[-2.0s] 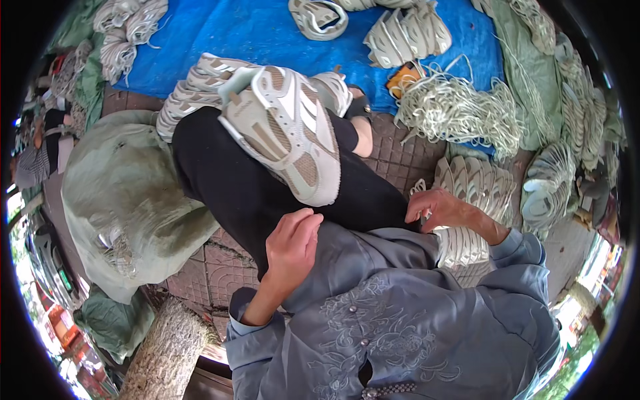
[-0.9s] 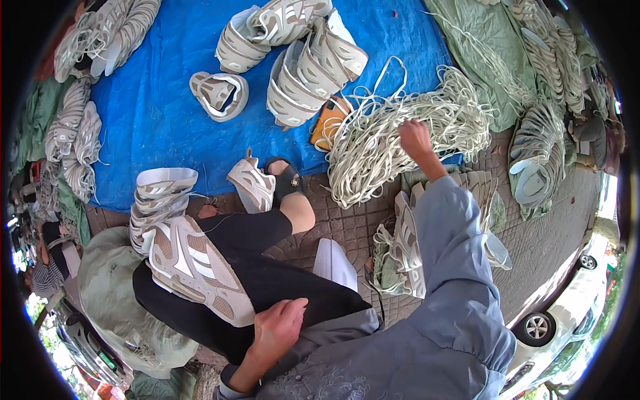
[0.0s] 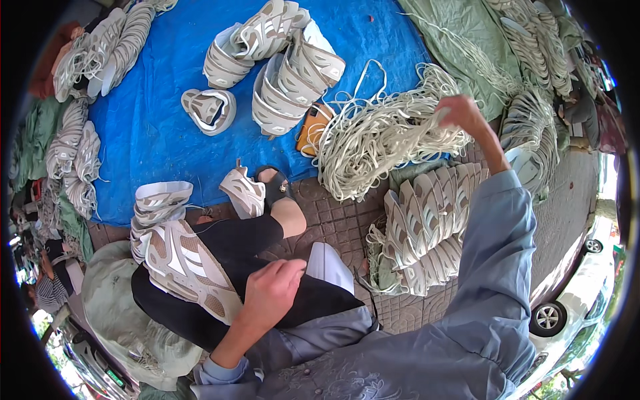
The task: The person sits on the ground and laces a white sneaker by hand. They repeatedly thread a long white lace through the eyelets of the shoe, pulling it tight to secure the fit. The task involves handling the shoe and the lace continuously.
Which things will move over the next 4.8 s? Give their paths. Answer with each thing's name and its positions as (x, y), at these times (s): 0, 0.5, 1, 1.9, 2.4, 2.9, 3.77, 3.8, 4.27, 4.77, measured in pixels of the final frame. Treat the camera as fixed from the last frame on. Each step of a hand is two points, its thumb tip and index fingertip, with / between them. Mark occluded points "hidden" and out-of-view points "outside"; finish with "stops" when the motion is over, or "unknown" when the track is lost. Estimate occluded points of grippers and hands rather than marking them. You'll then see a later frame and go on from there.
bunch of white shoelaces: (435, 120) (487, 73) (434, 82) (84, 106) (53, 251) hidden (290, 350) (290, 350) (305, 329) (279, 347)
long white shoelace: hidden hidden hidden hidden hidden hidden (301, 228) (303, 226) (289, 213) (263, 259)
left hand: (298, 273)/(302, 266) (330, 203)/(326, 170) (483, 135)/(470, 146) unknown
right hand: (444, 127)/(437, 114) (524, 65)/(515, 46) (460, 143)/(440, 87) unknown

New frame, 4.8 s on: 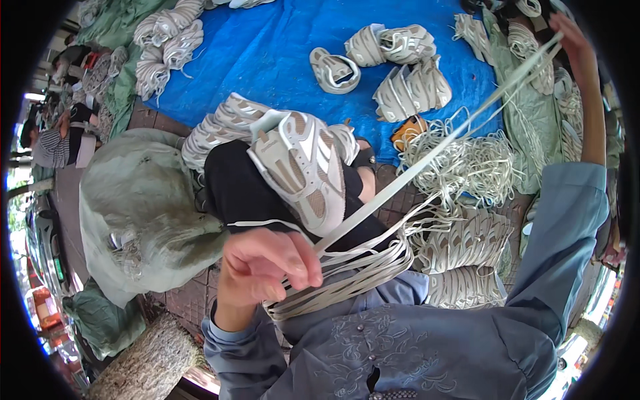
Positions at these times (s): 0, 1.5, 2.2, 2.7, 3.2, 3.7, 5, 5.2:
white and beige sneaker upper: (300, 168) (300, 168) (291, 170) stops
long white shoelace: (430, 158) (310, 203) (312, 187) (309, 189) (309, 193) (306, 193) (298, 193) (296, 192)
left hand: (283, 296)/(296, 263) (307, 195)/(322, 190) (336, 230)/(330, 209) (339, 227)/(333, 206) (337, 227)/(331, 209) (334, 227)/(330, 210) (295, 195)/(288, 193) (285, 196)/(279, 196)
right hand: (563, 37)/(556, 24) (323, 220)/(321, 216) (324, 184)/(323, 184) (321, 182)/(319, 179) (316, 187)/(315, 184) (313, 181)/(311, 177) (305, 183)/(297, 175) (309, 191)/(299, 175)

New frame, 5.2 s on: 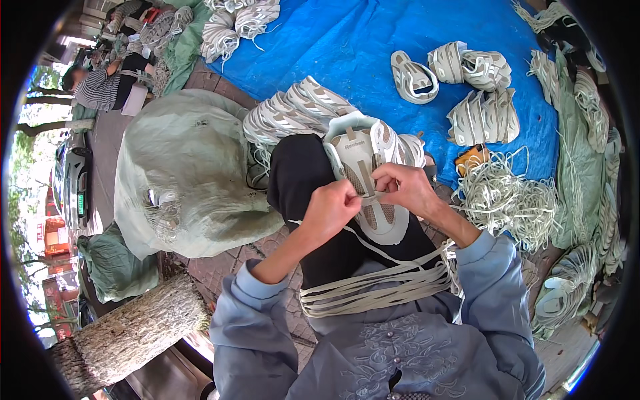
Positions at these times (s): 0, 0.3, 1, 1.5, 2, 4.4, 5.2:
long white shoelace: (368, 198) (370, 198) (373, 194) (358, 190) (373, 184) (370, 188) (361, 200)
left hand: (357, 199)/(350, 197) (350, 185)/(351, 181) (348, 192)/(344, 196) (154, 220)/(155, 221) (125, 237)/(129, 231) (323, 172)/(324, 170) (351, 204)/(351, 203)
right hand: (380, 200)/(375, 181) (385, 202)/(378, 177) (412, 197)/(411, 186) (435, 172)/(432, 171) (520, 147)/(516, 139) (391, 176)/(380, 165) (364, 200)/(354, 191)

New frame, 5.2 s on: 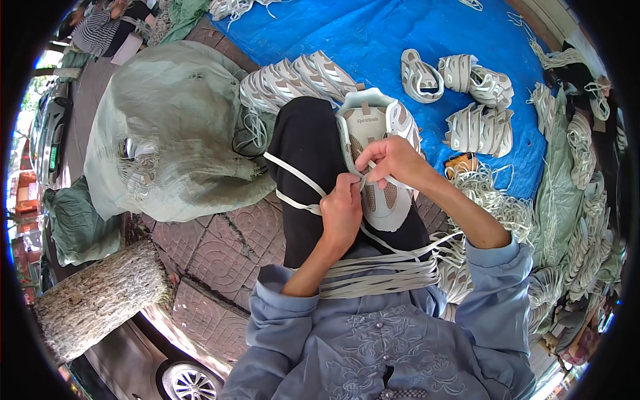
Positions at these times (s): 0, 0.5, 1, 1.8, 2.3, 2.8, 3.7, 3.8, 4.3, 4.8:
left hand: (353, 182)/(354, 180) (361, 182)/(363, 176) (353, 179)/(354, 175) (351, 194)/(346, 177) (352, 186)/(346, 188) (353, 184)/(345, 185) (352, 186)/(348, 182) (351, 185)/(348, 185) (363, 178)/(358, 171) (362, 153)/(365, 158)
right hand: (372, 178)/(361, 168) (376, 178)/(367, 171) (385, 189)/(378, 179) (367, 170)/(363, 166) (365, 171)/(361, 168) (361, 175)/(359, 170) (366, 178)/(365, 171) (365, 176)/(366, 170) (376, 162)/(381, 159) (390, 196)/(385, 188)

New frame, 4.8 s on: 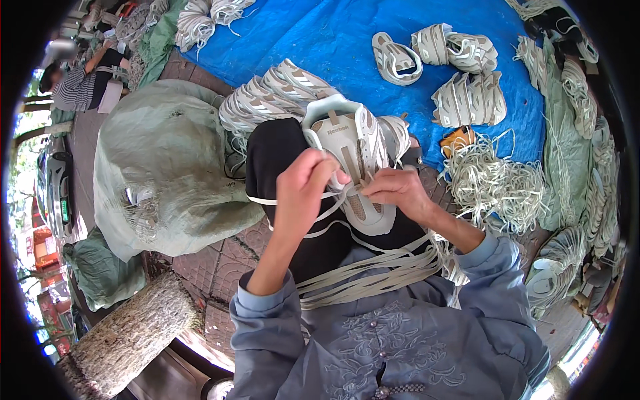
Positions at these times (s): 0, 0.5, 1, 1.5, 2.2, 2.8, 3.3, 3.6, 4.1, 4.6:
long white shoelace: (350, 190) (374, 181) (372, 181) (370, 181) (374, 176) (368, 176) (362, 184) (361, 190) (352, 192) (358, 190)
left hand: (329, 165)/(333, 169) (362, 153)/(354, 159) (367, 157)/(365, 162) (368, 163)/(366, 162) (374, 166)/(378, 161) (365, 158)/(362, 157) (362, 155)/(359, 153) (364, 170)/(364, 168) stops
right hand: (374, 197)/(367, 191) (389, 176)/(385, 173) (394, 181)/(389, 178) (383, 182)/(387, 181) (380, 184)/(379, 180) (379, 180)/(376, 160) (380, 192)/(382, 175) (376, 197)/(380, 182) (382, 183)/(383, 178) (382, 181)/(384, 174)

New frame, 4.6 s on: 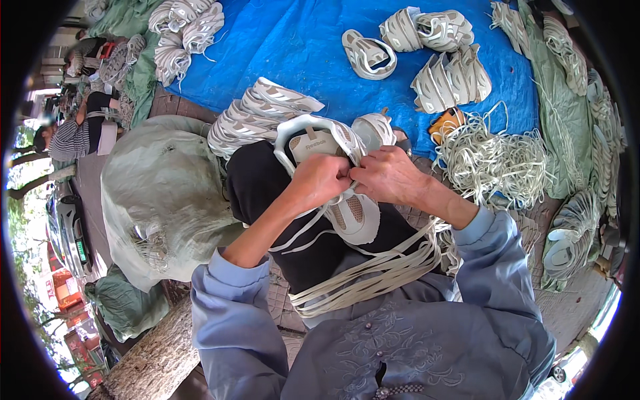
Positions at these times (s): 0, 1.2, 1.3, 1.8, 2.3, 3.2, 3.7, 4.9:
long white shoelace: (339, 198) (332, 190) (332, 188) (335, 186) (338, 186) (329, 188) (315, 211) (318, 174)
left hand: (345, 180)/(341, 177) (313, 163)/(318, 155) (309, 158)/(314, 149) (304, 142)/(321, 132) (316, 154)/(326, 155) (371, 235)/(374, 207) (343, 256)/(346, 238) (318, 205)/(318, 199)
right hand: (362, 186)/(363, 178) (336, 178)/(336, 170) (335, 171)/(335, 162) (324, 149)/(328, 146) (331, 154)/(322, 144) (298, 145)/(303, 165) (262, 109)/(273, 125) outside/(297, 2)

